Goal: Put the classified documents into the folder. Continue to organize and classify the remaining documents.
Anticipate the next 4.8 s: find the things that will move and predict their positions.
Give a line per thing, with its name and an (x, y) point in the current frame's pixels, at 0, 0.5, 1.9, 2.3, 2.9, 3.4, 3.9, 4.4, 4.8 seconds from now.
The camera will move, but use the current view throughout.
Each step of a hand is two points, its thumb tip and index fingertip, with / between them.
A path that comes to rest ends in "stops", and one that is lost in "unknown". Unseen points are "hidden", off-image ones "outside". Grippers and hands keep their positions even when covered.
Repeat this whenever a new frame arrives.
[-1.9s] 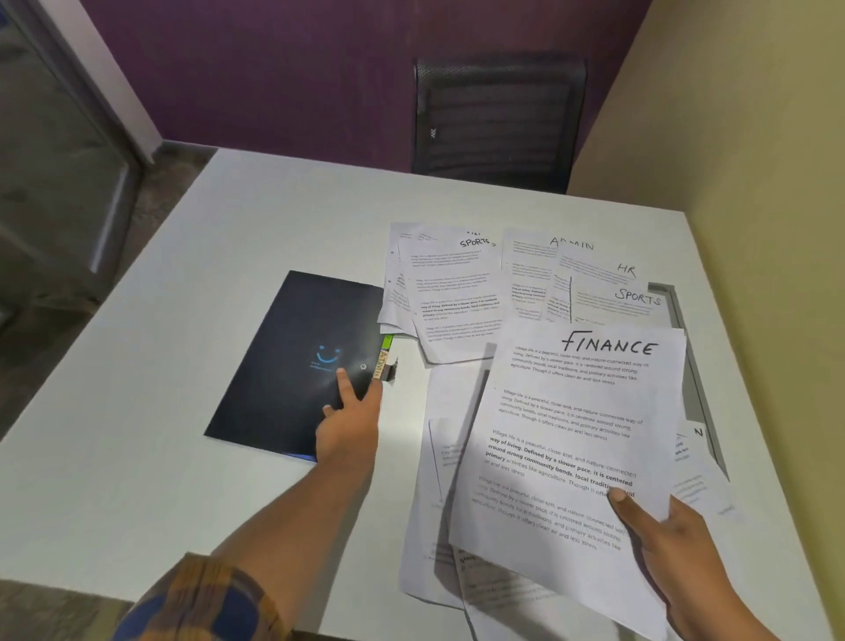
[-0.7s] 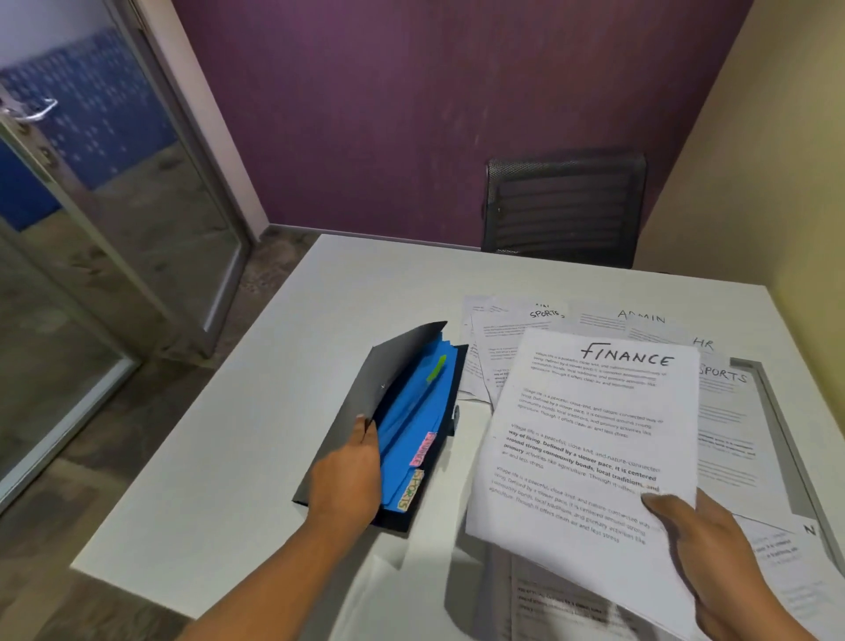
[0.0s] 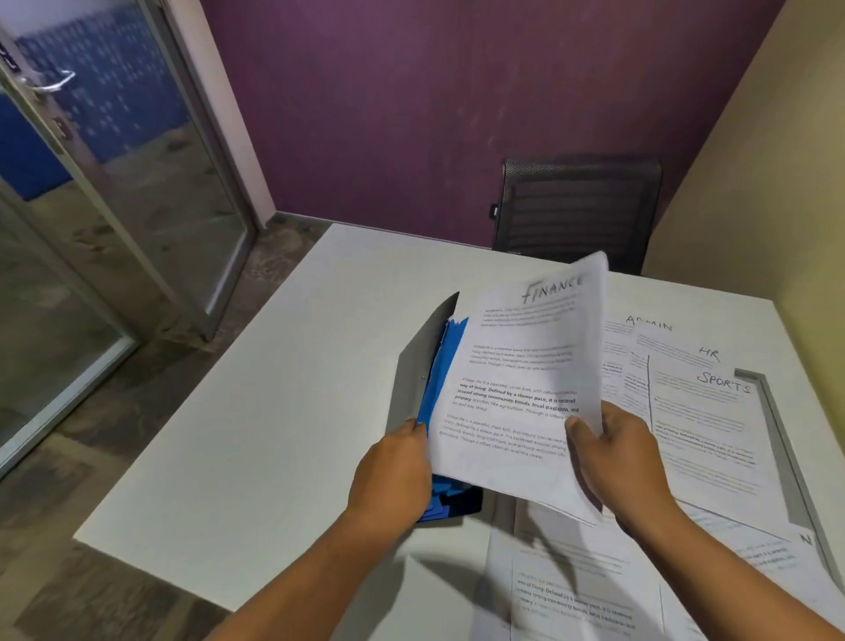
black expanding folder with smiley: (425, 390) (425, 395) (436, 419) (404, 437) (396, 434) stops
FINANCE papers: (522, 386) (497, 395) (474, 411) hidden hidden hidden hidden hidden hidden
SPORTS sheet with large heading: (581, 582) (581, 582) (581, 582) (581, 582) (581, 582) (677, 604) (706, 629) (682, 614) (677, 608)
ADMIN and HR sheets bunch: (542, 504) (542, 504) (542, 504) (542, 504) (542, 504) (649, 525) (669, 537) (633, 528) (613, 522)
left hand: (411, 453)/(422, 431) (436, 455)/(443, 431) (448, 464)/(447, 419) (455, 511)/(456, 467) (463, 529)/(447, 483) (548, 576)/(519, 531) (575, 617)/(524, 577) (547, 601)/(497, 566) (530, 582)/(515, 581)
right hand: (575, 415)/(570, 425) (538, 408)/(536, 421) (499, 472)/(521, 476) (632, 608)/(647, 621) outside/(655, 629) outside/(734, 627) outside outside outside

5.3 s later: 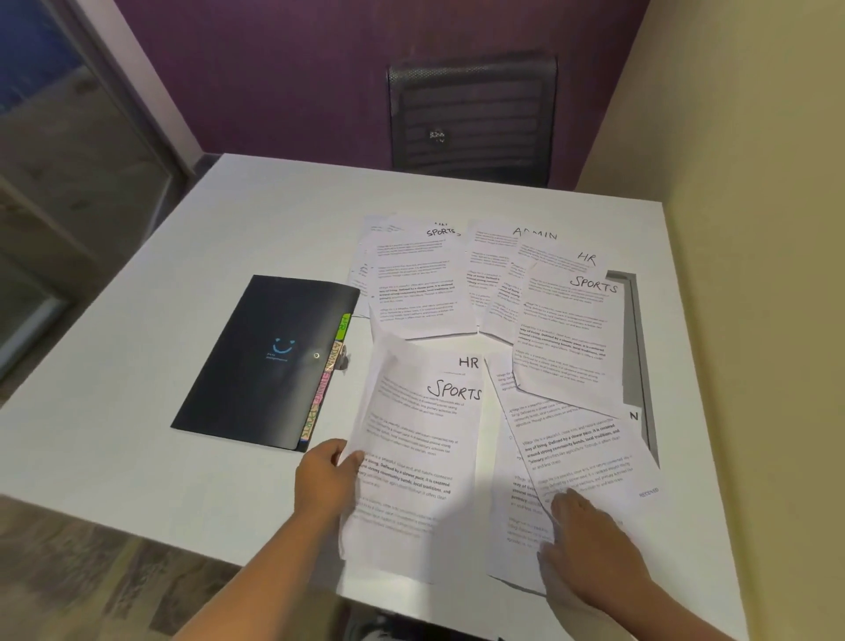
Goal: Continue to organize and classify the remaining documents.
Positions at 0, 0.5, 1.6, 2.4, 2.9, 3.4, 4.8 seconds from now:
SPORTS sheet with large heading: (416, 469) (409, 453) (470, 290) (487, 259) (454, 244) (453, 215) (444, 262)
SPORTS sheet with small bold heading: (420, 280) (420, 280) (408, 278) (412, 278) (471, 222) (485, 275) (373, 277)
SPORTS sheet: (570, 337) (570, 337) (570, 337) (570, 337) (570, 337) (570, 337) (633, 270)
ADMIN and HR sheets bunch: (416, 403) (400, 374) (424, 428) stops
left hand: (363, 450)/(363, 458) (372, 463)/(344, 479) (382, 300)/(370, 302) (385, 285)/(386, 295) (394, 279)/(416, 297) (420, 307)/(394, 319) (402, 293)/(403, 293)
right hand: (540, 537)/(553, 503) (482, 465)/(502, 479) (532, 331)/(522, 334) (530, 302)/(524, 302) (498, 303)/(493, 302) (490, 307)/(498, 292) (680, 302)/(672, 298)

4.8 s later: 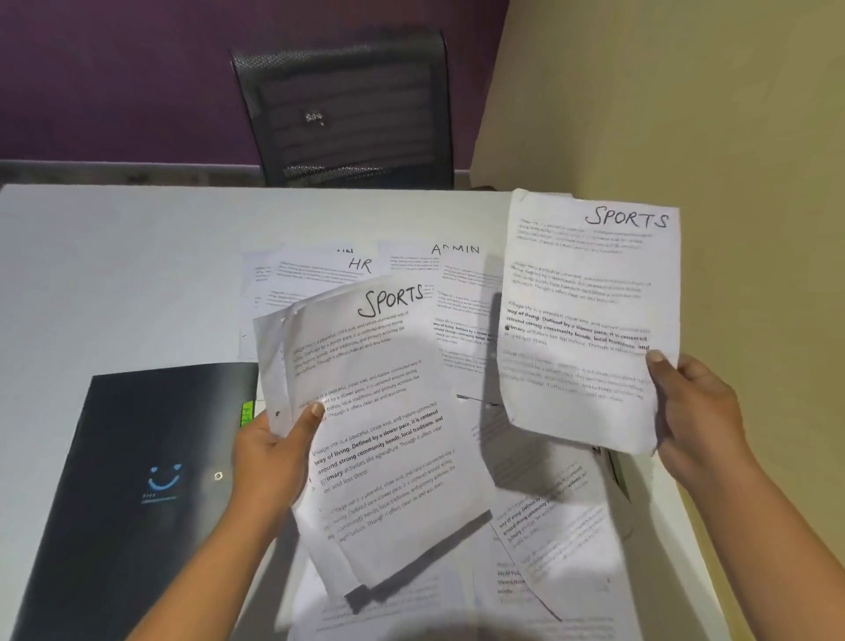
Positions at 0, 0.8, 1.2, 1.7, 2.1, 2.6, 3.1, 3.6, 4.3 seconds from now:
SPORTS sheet with large heading: (383, 430) (430, 377) (439, 390) (489, 398) (475, 514) hidden hidden hidden hidden
SPORTS sheet with small bold heading: (273, 363) (388, 331) (422, 320) (501, 340) hidden hidden hidden hidden hidden
SPORTS sheet: (590, 321) (494, 551) (497, 557) (506, 563) (485, 528) (479, 484) (459, 378) (466, 357) (467, 367)
HR sheet: (323, 280) (323, 280) (323, 280) (323, 280) (323, 280) (323, 280) (311, 323) (321, 328) (324, 364)
left hand: (320, 401)/(321, 400) (403, 490)/(385, 456) (376, 454)/(393, 451) (425, 499)/(425, 469) (426, 495)/(427, 462) (395, 428)/(399, 402) (298, 336)/(276, 335) (295, 349)/(250, 335) (278, 373)/(262, 379)
right hand: (648, 357)/(640, 354) (534, 498)/(522, 482) (540, 516)/(533, 478) (546, 506)/(548, 476) (534, 497)/(533, 471) (523, 475)/(515, 455) (496, 370)/(491, 366) (496, 354)/(496, 358) (496, 364)/(497, 367)

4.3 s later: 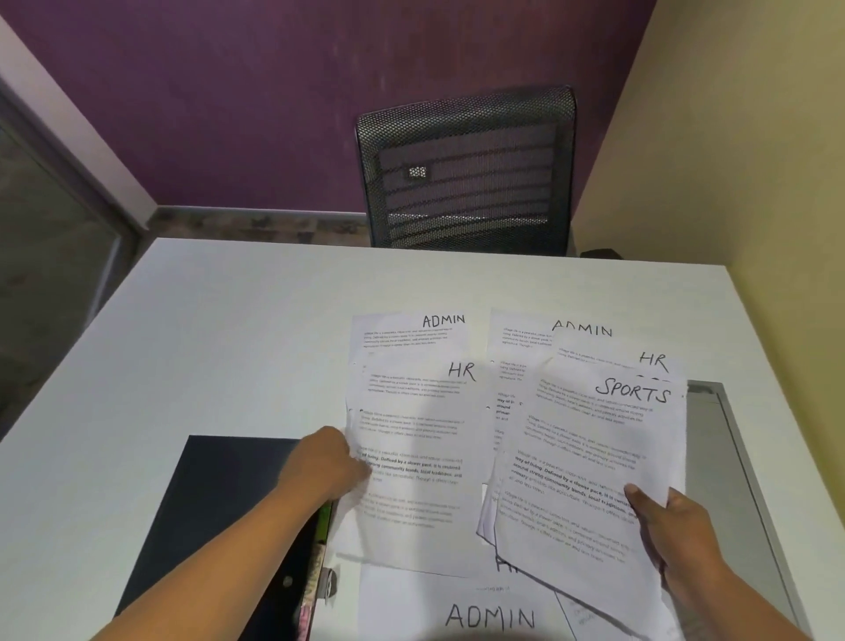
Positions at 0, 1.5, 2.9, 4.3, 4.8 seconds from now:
SPORTS sheet: (588, 486) (641, 507) outside outside outside
ADMIN and HR sheets bunch: (456, 611) outside outside stops
left hand: (365, 466)/(347, 470) outside outside outside outside
right hand: (629, 491)/(628, 492) (698, 537)/(687, 532) outside outside outside

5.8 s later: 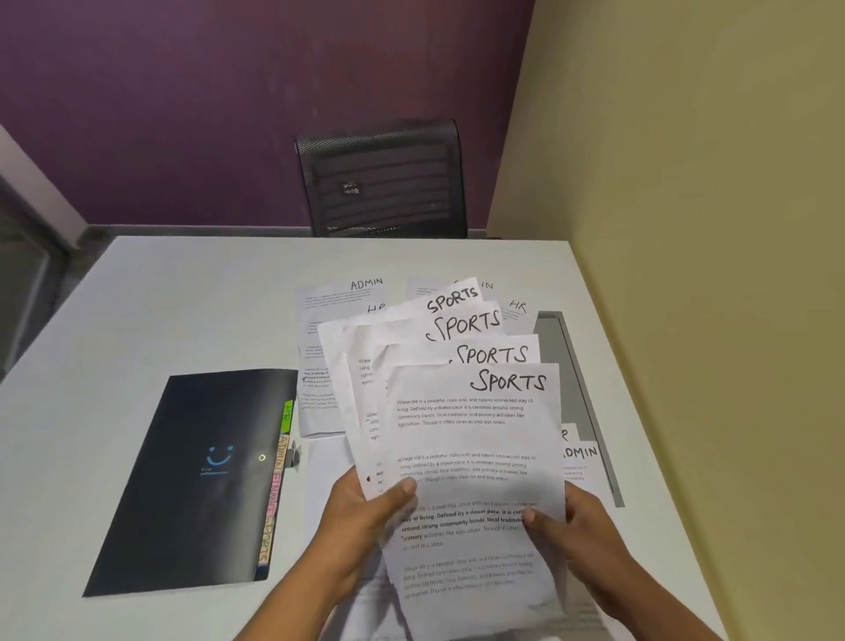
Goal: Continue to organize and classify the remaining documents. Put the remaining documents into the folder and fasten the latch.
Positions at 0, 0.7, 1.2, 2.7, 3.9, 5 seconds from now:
black expanding folder with smiley: (201, 472) (201, 472) (201, 472) (201, 472) (192, 476) (159, 437)
SPORTS sheet with large heading: (422, 333) (511, 382) hidden hidden hidden hidden
SPORTS sheet with small bold heading: (403, 311) (517, 344) hidden hidden hidden hidden
SPORTS sheet: (456, 352) (512, 403) hidden hidden hidden hidden
SPORTS sheet with RECEIVED stamp: (475, 496) (500, 462) (494, 487) (430, 480) (382, 510) (389, 497)
left hand: (412, 485)/(417, 465) (447, 473)/(433, 437) (445, 477)/(437, 448) (376, 498)/(383, 487) (257, 581)/(219, 524) (190, 535)/(153, 478)
right hand: (521, 511)/(512, 493) (524, 465)/(546, 449) (522, 477)/(524, 464) (472, 490)/(472, 488) (417, 525)/(414, 537) (424, 508)/(425, 517)

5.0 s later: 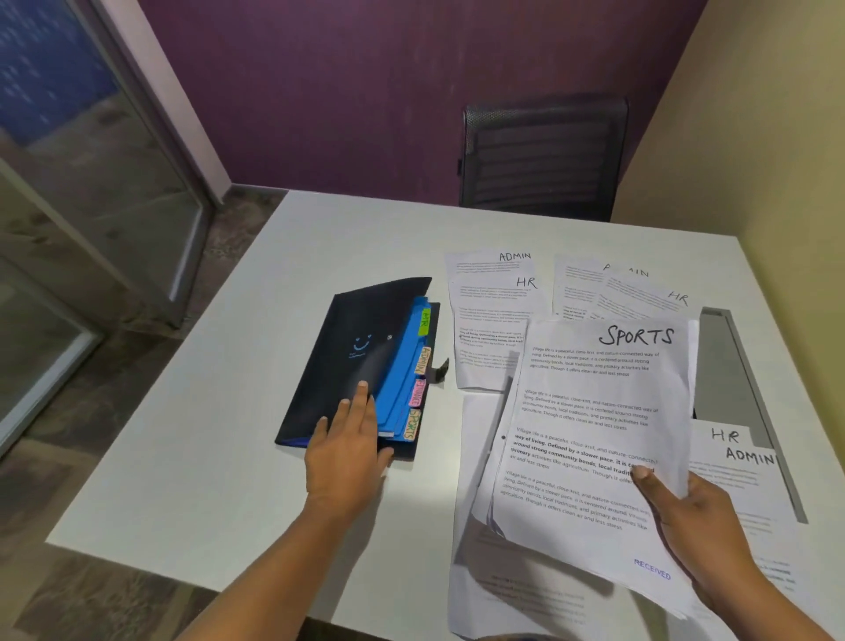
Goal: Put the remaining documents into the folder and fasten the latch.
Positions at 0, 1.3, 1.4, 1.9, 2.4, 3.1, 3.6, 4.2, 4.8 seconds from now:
black expanding folder with smiley: (359, 362) (362, 410) (362, 410) (373, 399) (385, 399) (380, 401) (378, 401) (381, 401) (403, 396)
SPORTS sheet with RECEIVED stamp: (594, 449) (621, 456) (626, 457) (578, 388) (501, 350) (471, 373) (461, 382) (443, 370) (441, 345)
left hand: (391, 448)/(364, 394) (394, 498)/(391, 468) (392, 493)/(390, 465) (387, 469)/(387, 444) (410, 473)/(400, 431) (403, 478)/(403, 426) (400, 483)/(402, 427) (406, 468)/(404, 418) (424, 458)/(421, 410)
right hand: (637, 466)/(635, 475) (662, 474)/(660, 478) (667, 475)/(661, 479) (632, 407)/(618, 414) (547, 361)/(560, 392) (521, 379)/(528, 403) (504, 386)/(514, 400) (477, 365)/(476, 379) (445, 420)/(442, 396)

